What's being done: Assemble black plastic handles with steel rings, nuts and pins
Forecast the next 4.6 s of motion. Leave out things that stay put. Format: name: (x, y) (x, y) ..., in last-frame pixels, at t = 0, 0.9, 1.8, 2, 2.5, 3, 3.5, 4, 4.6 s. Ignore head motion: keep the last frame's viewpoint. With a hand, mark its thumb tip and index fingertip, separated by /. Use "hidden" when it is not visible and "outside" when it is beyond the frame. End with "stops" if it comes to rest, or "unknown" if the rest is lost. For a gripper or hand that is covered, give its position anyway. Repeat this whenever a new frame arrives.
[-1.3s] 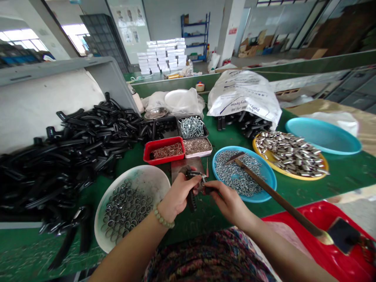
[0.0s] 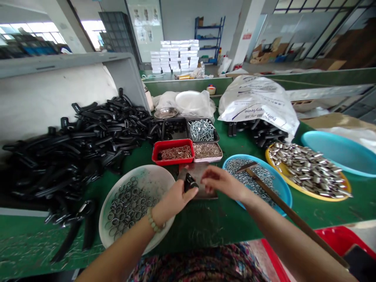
wooden-handled hammer: (277, 199) (277, 199) (251, 181) (225, 179) (283, 199) stops
steel bolt with black cap: hidden (200, 179) (200, 181) (199, 181) (204, 170) (207, 166) (201, 169) (202, 175) (201, 176)
curved black plastic handle: hidden (198, 181) (198, 182) (197, 182) (200, 170) (206, 180) (200, 182) (197, 182) (197, 179)
shiny metal nozzle piece: hidden hidden hidden hidden hidden hidden (320, 155) (219, 173) (206, 175)
right hand: (198, 175)/(200, 175) (203, 169)/(203, 170) (241, 176)/(238, 171) (216, 177)/(211, 171) (257, 175)/(257, 172) (291, 167)/(289, 165) (304, 153)/(296, 155) (222, 177)/(219, 171) (211, 176)/(211, 173)

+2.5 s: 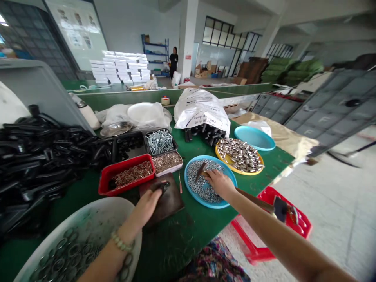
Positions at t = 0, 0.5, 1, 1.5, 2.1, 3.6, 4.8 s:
steel bolt with black cap: (164, 186) (164, 182) (158, 188) (159, 195) (159, 197) (160, 199) hidden
curved black plastic handle: (160, 188) (165, 198) (158, 204) (156, 204) (155, 201) (162, 238) (151, 202)
shiny metal nozzle piece: hidden hidden (244, 146) (174, 187) (163, 194) (161, 198) (163, 203)
left hand: (160, 191)/(166, 186) (170, 184)/(160, 174) (161, 184)/(155, 183) (164, 199)/(156, 186) (167, 200)/(157, 182) (165, 206)/(167, 202) (155, 207)/(157, 195)
right hand: (212, 174)/(211, 170) (232, 159)/(231, 157) (235, 146)/(232, 149) (176, 191)/(175, 185) (168, 193)/(168, 189) (169, 186)/(174, 197) (142, 171)/(145, 171)

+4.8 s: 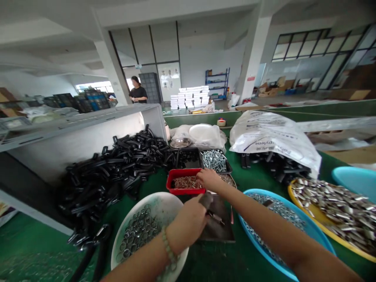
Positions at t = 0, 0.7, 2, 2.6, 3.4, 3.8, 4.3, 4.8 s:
wooden-handled hammer: (285, 223) (285, 223) (285, 223) (263, 220) (262, 212) (270, 211) stops
curved black plastic handle: (207, 211) (202, 221) (215, 223) (216, 222) (223, 227) (222, 236) stops
black plastic lever handle: hidden (203, 206) (210, 209) (211, 207) (210, 218) (204, 229) (204, 229) (206, 226)
shiny metal nozzle piece: (217, 219) (219, 216) (221, 215) (222, 216) (219, 198) (213, 209) stops
left hand: (210, 218)/(213, 208) (193, 180)/(195, 180) (211, 209)/(213, 206) (213, 220)/(213, 213) (211, 212)/(213, 218) (213, 184)/(210, 186) (215, 174)/(216, 178) (212, 210)/(212, 210)
right hand: (199, 182)/(200, 183) (215, 193)/(213, 194) (227, 216)/(223, 211) (260, 221)/(254, 213) (251, 200)/(248, 194) (218, 181)/(218, 182) (221, 180)/(221, 180) (225, 198)/(223, 198)

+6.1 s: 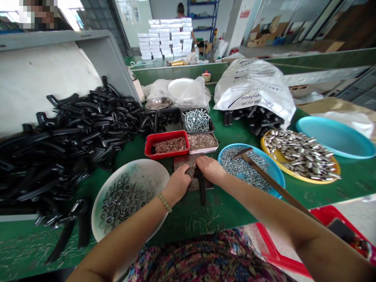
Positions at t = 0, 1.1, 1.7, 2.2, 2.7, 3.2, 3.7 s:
wooden-handled hammer: (275, 185) (219, 173) (229, 183) (240, 180) (237, 185) (233, 186) (219, 188)
black plastic lever handle: (189, 179) (187, 180) (187, 184) (186, 186) (190, 185) (191, 180) (185, 187)
left hand: (192, 175)/(192, 174) (191, 182)/(193, 178) (189, 169)/(188, 161) (200, 139)/(198, 141) (197, 168)/(197, 167) (196, 177)/(197, 176) (185, 195)/(189, 184)
right hand: (198, 164)/(198, 167) (221, 178)/(215, 170) (222, 183)/(215, 173) (239, 182)/(233, 175) (235, 187)/(229, 181) (231, 189)/(226, 183) (223, 193)/(216, 178)

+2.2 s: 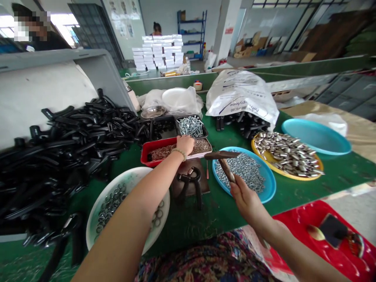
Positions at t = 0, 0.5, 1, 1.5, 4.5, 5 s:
wooden-handled hammer: (233, 182) (233, 187) (228, 188) (213, 190) hidden (254, 176)
curved black plastic handle: (198, 193) (200, 191) (199, 191) (198, 191) (63, 242) hidden
black plastic lever handle: (183, 190) (187, 189) (188, 185) (182, 192) (39, 254) hidden
steel bolt with black cap: hidden hidden hidden hidden (193, 128) (208, 171)
left hand: (195, 144)/(193, 146) (193, 173)/(193, 172) (193, 181)/(193, 181) (183, 200)/(186, 189) (57, 251)/(54, 257) (141, 149)/(143, 148)
right hand: (232, 184)/(227, 177) (229, 189)/(224, 183) (225, 191)/(221, 185) (218, 195)/(211, 182) (191, 131)/(194, 128) (202, 171)/(198, 171)

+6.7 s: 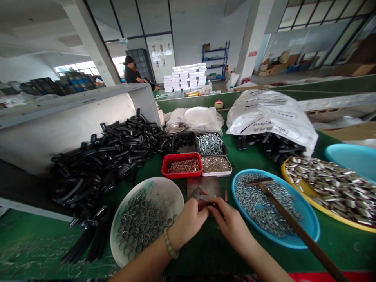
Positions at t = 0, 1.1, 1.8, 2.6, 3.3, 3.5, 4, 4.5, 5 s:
steel bolt with black cap: (207, 204) (215, 200) (204, 224) (273, 211) (221, 215) (217, 215) (218, 207) (212, 202) (214, 210)
curved black plastic handle: hidden hidden hidden hidden hidden hidden hidden (159, 178) (197, 214)
right hand: (214, 204)/(212, 199) (217, 202)/(218, 200) (215, 235)/(204, 231) (279, 215)/(274, 206) (228, 224)/(221, 216) (223, 221)/(219, 213) (224, 213)/(221, 208) (220, 214)/(211, 205) (220, 217)/(212, 209)

